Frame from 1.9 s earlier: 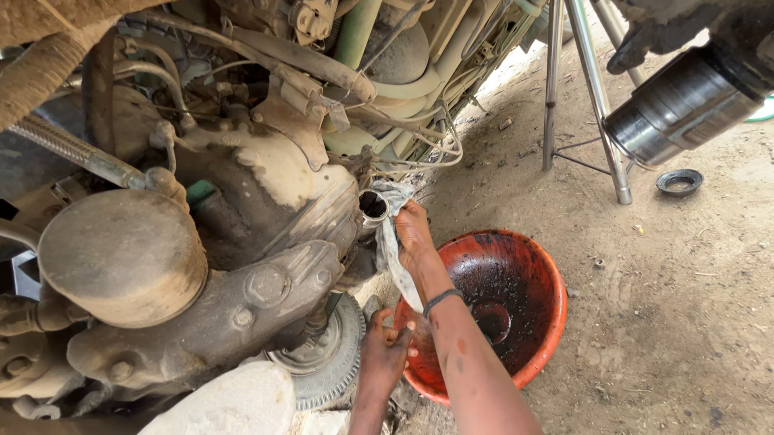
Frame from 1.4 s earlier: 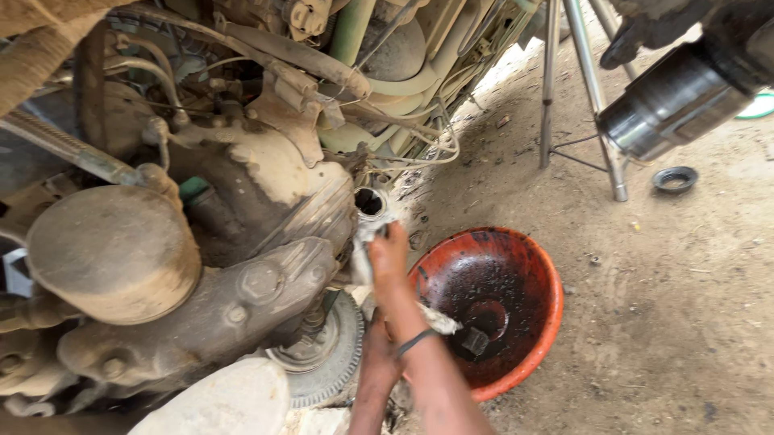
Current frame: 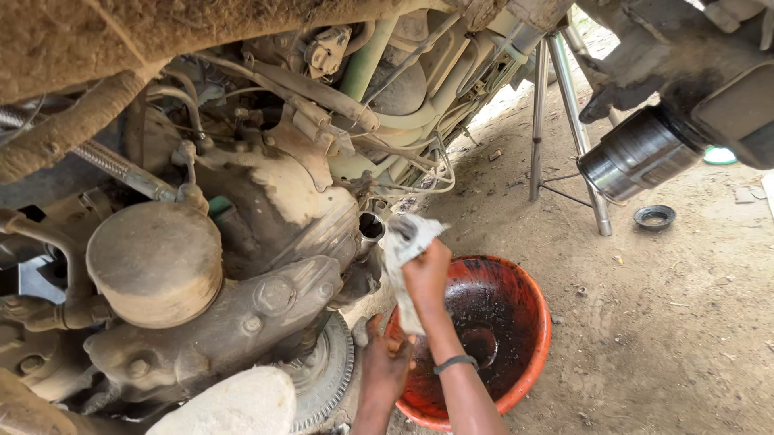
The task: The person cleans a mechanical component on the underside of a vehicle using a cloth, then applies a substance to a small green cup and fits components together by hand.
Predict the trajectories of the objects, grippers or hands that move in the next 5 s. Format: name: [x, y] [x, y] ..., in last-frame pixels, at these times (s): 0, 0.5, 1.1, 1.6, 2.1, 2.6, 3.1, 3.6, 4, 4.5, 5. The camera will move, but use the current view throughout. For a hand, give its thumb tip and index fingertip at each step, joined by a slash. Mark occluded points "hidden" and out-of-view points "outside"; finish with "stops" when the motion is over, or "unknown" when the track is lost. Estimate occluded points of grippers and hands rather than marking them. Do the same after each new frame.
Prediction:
stained white cloth rag: [404, 251] [409, 278] [453, 272] [418, 252] [436, 291] [421, 261] [380, 211] [453, 272] [427, 267] [478, 309] [436, 237]
left hand: [408, 341]/[374, 314] [409, 342]/[379, 310] [425, 297]/[403, 279] [433, 285]/[413, 274] [412, 303]/[390, 282] [417, 321]/[393, 291] [418, 320]/[404, 291] [409, 323]/[403, 288] [398, 316]/[383, 287] [420, 289]/[406, 264] [430, 294]/[426, 291]
right hand: [394, 250]/[392, 226] [381, 258]/[374, 227] [426, 222]/[404, 218] [366, 210]/[366, 186] [399, 280]/[378, 234] [410, 229]/[393, 225] [387, 217]/[370, 192] [414, 255]/[379, 221] [439, 225]/[397, 207] [448, 276]/[416, 256] [444, 187]/[436, 198]

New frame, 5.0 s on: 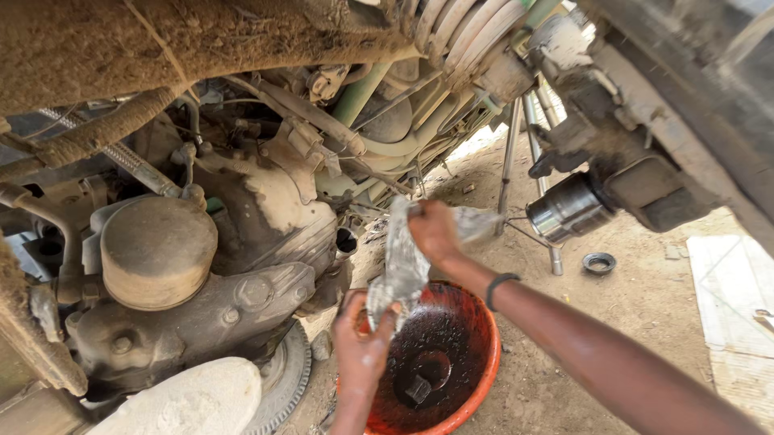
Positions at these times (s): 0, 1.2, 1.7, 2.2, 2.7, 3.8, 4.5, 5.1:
stained white cloth rag: [404, 260] [354, 290] [361, 295] [360, 292] [361, 288] [357, 292] [392, 309] [387, 313]
left hand: [392, 309]/[389, 306] [353, 312]/[351, 306] [359, 317]/[349, 311] [362, 320]/[358, 314] [358, 309]/[351, 306] [352, 313]/[355, 314] [376, 328]/[377, 314] [381, 333]/[385, 332]
right hand: [417, 217]/[409, 226] [359, 270]/[359, 244] [358, 268]/[344, 236] [380, 279]/[350, 246] [370, 253]/[365, 246] [361, 264]/[349, 246] [380, 272]/[356, 248] [362, 284]/[353, 236]

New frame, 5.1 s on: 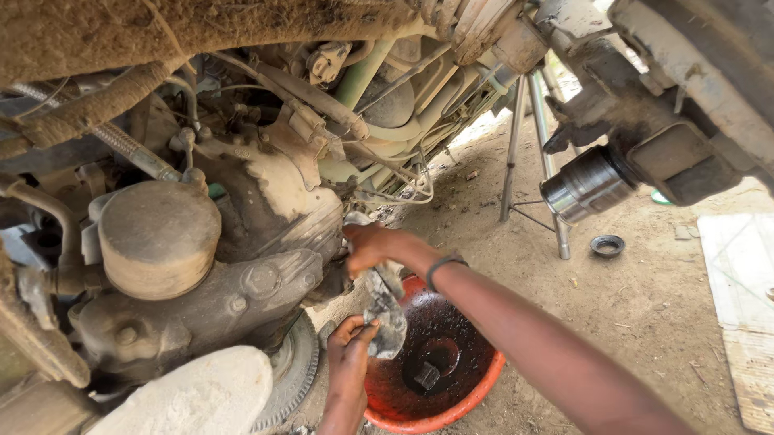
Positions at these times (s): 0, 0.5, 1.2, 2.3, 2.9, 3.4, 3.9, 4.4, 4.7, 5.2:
stained white cloth rag: [382, 302] [386, 281] [388, 327] [395, 306] [403, 330] [385, 310] [411, 342] [393, 354] stops
left hand: [377, 323]/[381, 322] [362, 299]/[370, 300] [362, 308]/[361, 291] [379, 300]/[365, 281] [385, 307]/[376, 288] [368, 300]/[353, 279] [386, 296]/[391, 290] [372, 309]/[377, 305] [374, 310]/[379, 307] [380, 310]/[386, 307]
right hand: [355, 274]/[345, 226] [379, 256]/[368, 228] [375, 294]/[376, 278] [337, 258]/[334, 231] [352, 247]/[329, 223] [367, 261]/[348, 226] [398, 253]/[347, 226] [379, 247]/[338, 229] [350, 262]/[342, 226] [348, 256]/[343, 227]

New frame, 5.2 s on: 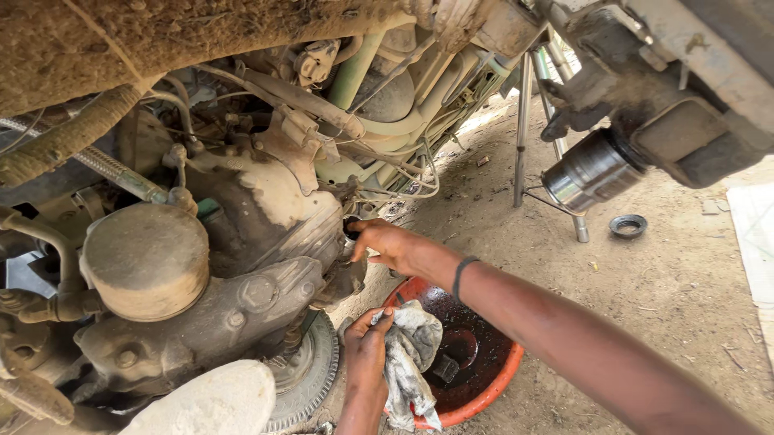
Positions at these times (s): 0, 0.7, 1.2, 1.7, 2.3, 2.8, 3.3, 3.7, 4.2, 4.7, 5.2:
stained white cloth rag: [409, 358] [416, 362] [416, 364] [417, 366] stops
left hand: [391, 311]/[399, 307] [400, 314]/[407, 312] [403, 316]/[409, 315] [403, 320]/[410, 320] [407, 323]/[414, 321] [408, 324]/[414, 324] stops
right hand: [355, 258]/[349, 227] [353, 271]/[345, 235] [383, 266]/[347, 237] [395, 250]/[347, 235] [390, 240]/[345, 236] [374, 261]/[340, 237] [381, 256]/[352, 235] [395, 230]/[353, 233] [390, 233]/[345, 223] [391, 225]/[345, 221] [360, 262]/[346, 229]

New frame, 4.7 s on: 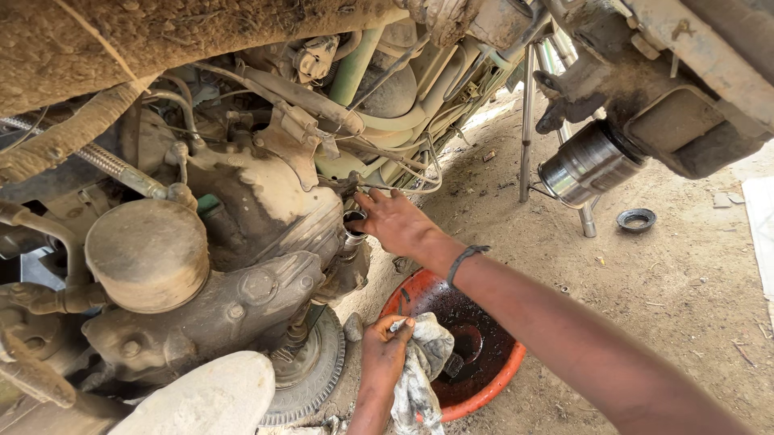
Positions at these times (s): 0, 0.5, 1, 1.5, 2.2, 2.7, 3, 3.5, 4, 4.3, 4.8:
right hand: [391, 225]/[345, 222] [361, 261]/[347, 230] [356, 262]/[339, 232] [351, 262]/[345, 224] [376, 260]/[345, 233] [389, 233]/[345, 230] [395, 237]/[346, 228] [363, 272]/[342, 239] [347, 252]/[355, 206] [345, 251]/[353, 216] [350, 264]/[347, 223]

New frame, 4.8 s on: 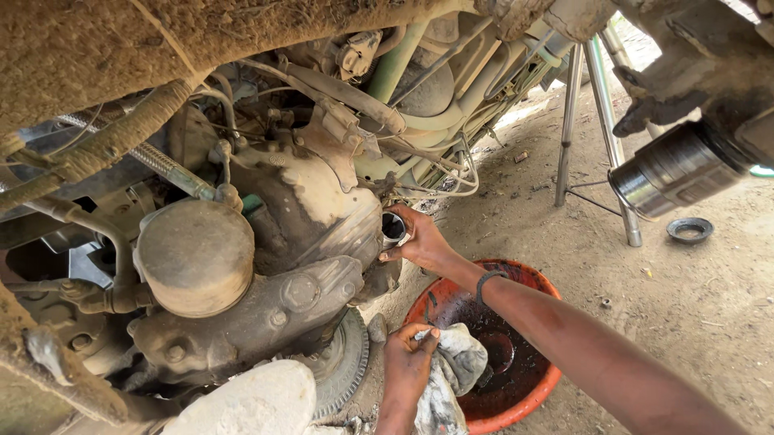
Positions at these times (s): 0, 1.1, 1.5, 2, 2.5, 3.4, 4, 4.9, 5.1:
stained white cloth rag: [450, 372] [449, 374] [448, 375] [453, 368] [435, 403] [439, 401] [428, 406] [449, 375] [482, 344]
left hand: [437, 333]/[438, 334] [442, 334]/[442, 334] [442, 336]/[442, 338] [445, 338]/[443, 339] [427, 353]/[419, 349] [438, 347]/[433, 343] [422, 357]/[418, 352] [433, 330]/[436, 330] [442, 293]/[448, 286]
right hand: [379, 260]/[376, 216] [372, 260]/[361, 215] [392, 251]/[391, 205] [424, 223]/[383, 219] [382, 263]/[375, 271] [412, 267]/[380, 233] [370, 280]/[357, 235] [435, 237]/[394, 222] [437, 263]/[440, 248]

